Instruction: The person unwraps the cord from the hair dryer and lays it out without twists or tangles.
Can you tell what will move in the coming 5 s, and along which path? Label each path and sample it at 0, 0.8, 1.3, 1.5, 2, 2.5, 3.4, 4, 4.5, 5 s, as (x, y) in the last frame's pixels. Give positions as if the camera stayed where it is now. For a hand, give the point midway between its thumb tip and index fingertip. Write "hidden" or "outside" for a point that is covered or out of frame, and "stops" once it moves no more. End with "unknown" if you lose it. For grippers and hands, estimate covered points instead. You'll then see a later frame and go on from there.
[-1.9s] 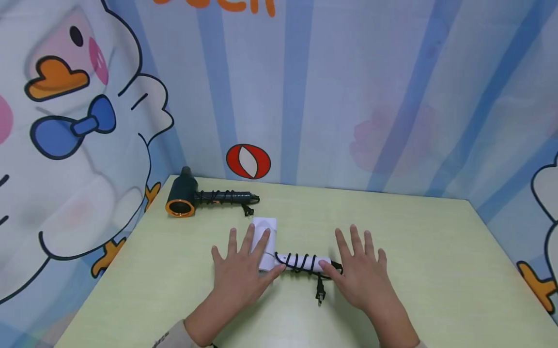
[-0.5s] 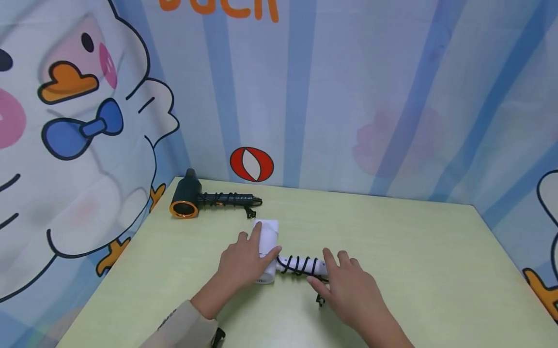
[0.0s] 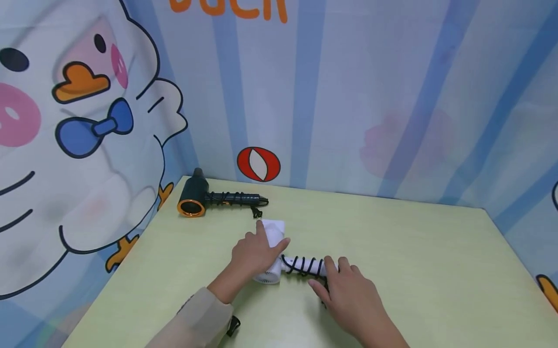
white hair dryer with black cord: (290, 264) (291, 264) (291, 265) (290, 264) (291, 264) (289, 260) (282, 251) (283, 260) (287, 263) (285, 257)
left hand: (272, 227) (272, 233) (271, 232) (271, 232) (271, 229) (272, 223) (264, 215) (270, 219) (272, 224) (275, 218)
right hand: (315, 264) (316, 277) (317, 282) (315, 281) (321, 281) (322, 278) (319, 260) (335, 249) (332, 239) (328, 238)

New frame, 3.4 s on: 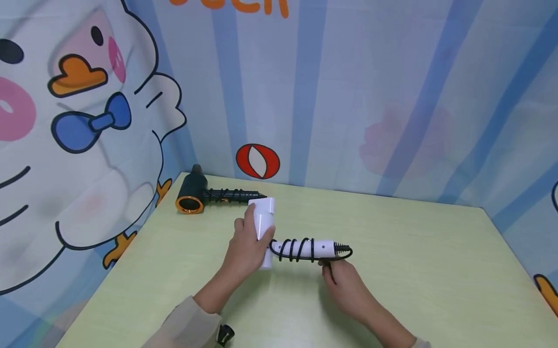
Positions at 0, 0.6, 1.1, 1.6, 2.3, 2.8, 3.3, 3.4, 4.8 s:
white hair dryer with black cord: (282, 248) (282, 258) (286, 261) (285, 254) (283, 247) (281, 243) stops
left hand: (264, 212) (269, 217) (271, 222) (275, 216) (270, 211) (267, 208) (265, 205) stops
right hand: (318, 258) (334, 247) (332, 237) (327, 236) (317, 253) (308, 275) (308, 284) (309, 284) (335, 255)

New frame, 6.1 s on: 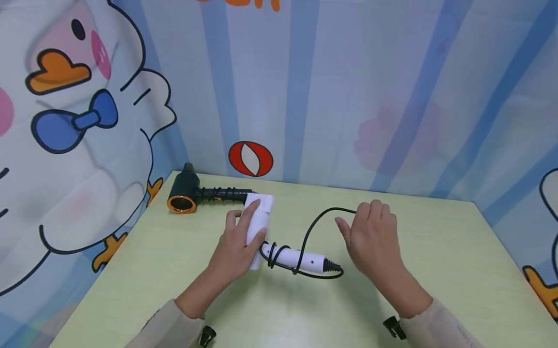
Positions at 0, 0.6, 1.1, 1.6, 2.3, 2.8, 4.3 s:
white hair dryer with black cord: (275, 253) (271, 244) (268, 238) (267, 236) (271, 241) (271, 246) (270, 249)
left hand: (263, 211) (258, 207) (255, 205) (251, 202) (256, 204) (259, 207) (259, 210)
right hand: (345, 221) (340, 238) (331, 265) (330, 275) (341, 256) (349, 238) (348, 233)

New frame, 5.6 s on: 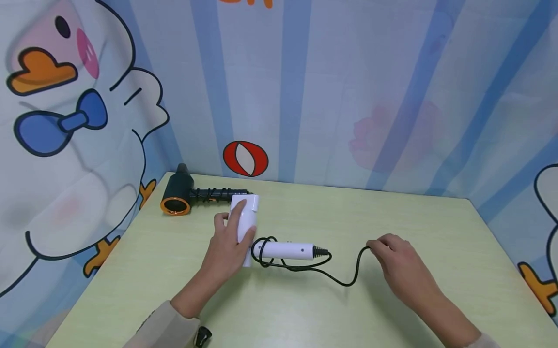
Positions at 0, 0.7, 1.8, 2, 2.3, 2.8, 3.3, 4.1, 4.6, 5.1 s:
right hand: (363, 244) (383, 259) (387, 263) (378, 253) (359, 234) (328, 237) (336, 244) (338, 246) (340, 235) (340, 232)

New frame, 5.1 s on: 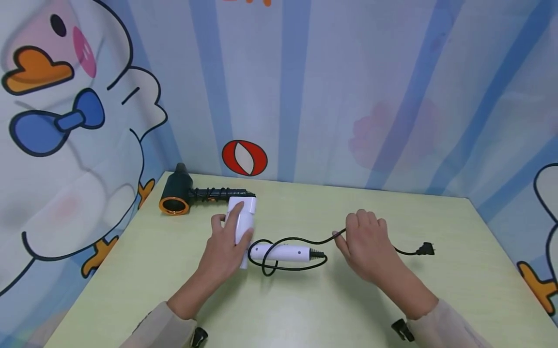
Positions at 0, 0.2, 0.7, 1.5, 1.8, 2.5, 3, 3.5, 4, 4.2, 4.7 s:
right hand: (339, 232) (338, 237) (336, 257) (339, 259) (345, 249) (350, 231) (350, 222) (346, 219) (344, 229) (345, 235) (341, 254)

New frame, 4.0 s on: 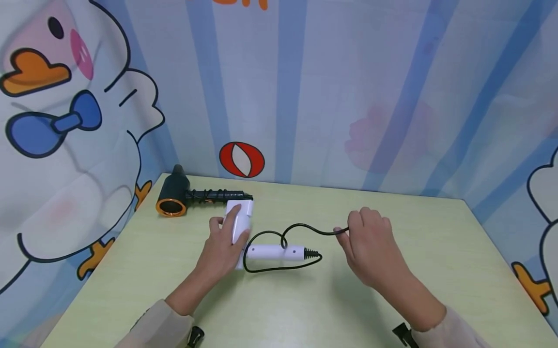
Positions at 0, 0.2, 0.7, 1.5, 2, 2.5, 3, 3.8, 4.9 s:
white hair dryer with black cord: (256, 251) (255, 250) (253, 247) (250, 246) (249, 246) (248, 245) (245, 244) (243, 248) (216, 264)
left hand: (247, 214) (246, 213) (242, 211) (240, 210) (238, 209) (236, 210) (234, 209) (232, 212) (211, 227)
right hand: (340, 230) (341, 236) (337, 255) (333, 269) (348, 263) (367, 257) (379, 252) (413, 242) (453, 252)

